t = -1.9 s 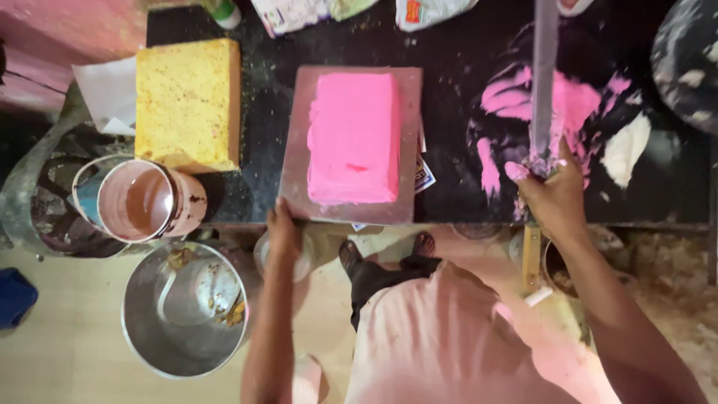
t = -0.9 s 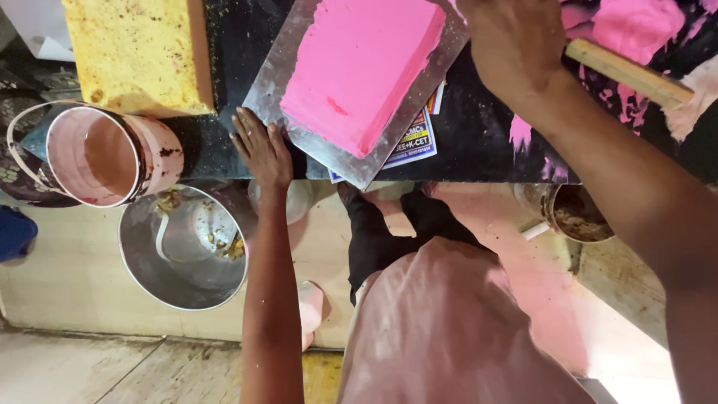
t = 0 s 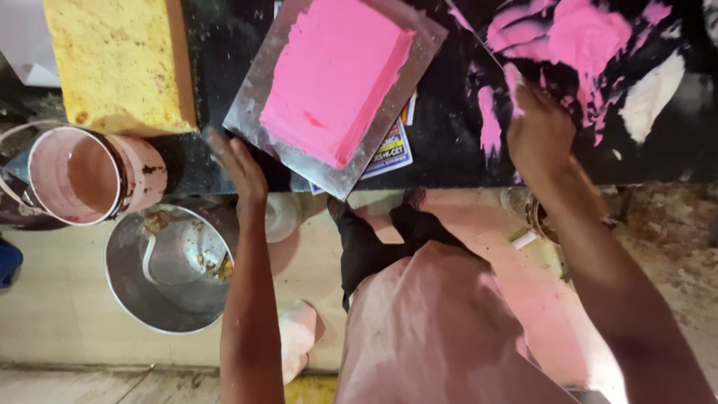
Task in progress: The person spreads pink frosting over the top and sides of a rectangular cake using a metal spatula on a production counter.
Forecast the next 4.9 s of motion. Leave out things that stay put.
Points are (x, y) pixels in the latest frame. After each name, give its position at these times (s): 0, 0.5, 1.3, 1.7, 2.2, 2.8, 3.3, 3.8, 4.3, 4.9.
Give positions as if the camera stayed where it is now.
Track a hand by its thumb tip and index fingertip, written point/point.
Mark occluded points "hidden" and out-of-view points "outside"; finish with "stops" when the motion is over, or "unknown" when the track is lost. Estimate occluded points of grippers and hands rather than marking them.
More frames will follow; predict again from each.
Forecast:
pink frosted cake on a silver board: (337, 79) (337, 79) (337, 79) (337, 82) (351, 72) (357, 72) stops
long metal spatula with wooden handle: (510, 81) (553, 84) (435, 108) (449, 120) (453, 115) (337, 128) (372, 130) (374, 243) (478, 137) (400, 173)
left hand: (240, 140)/(216, 125) (463, 187)/(462, 190) (393, 191)/(398, 212) (221, 126)/(213, 115) (284, 193)/(281, 163) (292, 202)/(292, 168) (291, 201)/(290, 169) (288, 201)/(288, 170) (387, 232)/(392, 214) (341, 229)/(344, 223)
right hand: (520, 108)/(514, 82) (532, 115)/(534, 104) (454, 142)/(448, 132) (435, 130)/(425, 131) (447, 98)/(446, 111) (341, 165)/(332, 134) (348, 132)/(353, 120) (373, 259)/(369, 241) (440, 186)/(437, 171) outside

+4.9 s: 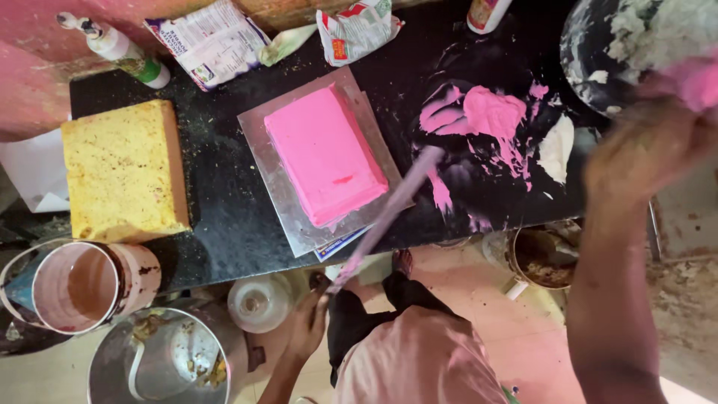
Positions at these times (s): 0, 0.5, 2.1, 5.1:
pink frosted cake on a silver board: (325, 155) (325, 155) (305, 172) (276, 149)
long metal spatula with wooden handle: (372, 238) (444, 168) (398, 132) hidden
left hand: (327, 296)/(330, 291) (406, 257)/(410, 264) (242, 236)/(249, 229) (261, 236)/(237, 204)
right hand: (601, 121)/(609, 110) (412, 216)/(404, 208) (392, 143)/(391, 144) unknown

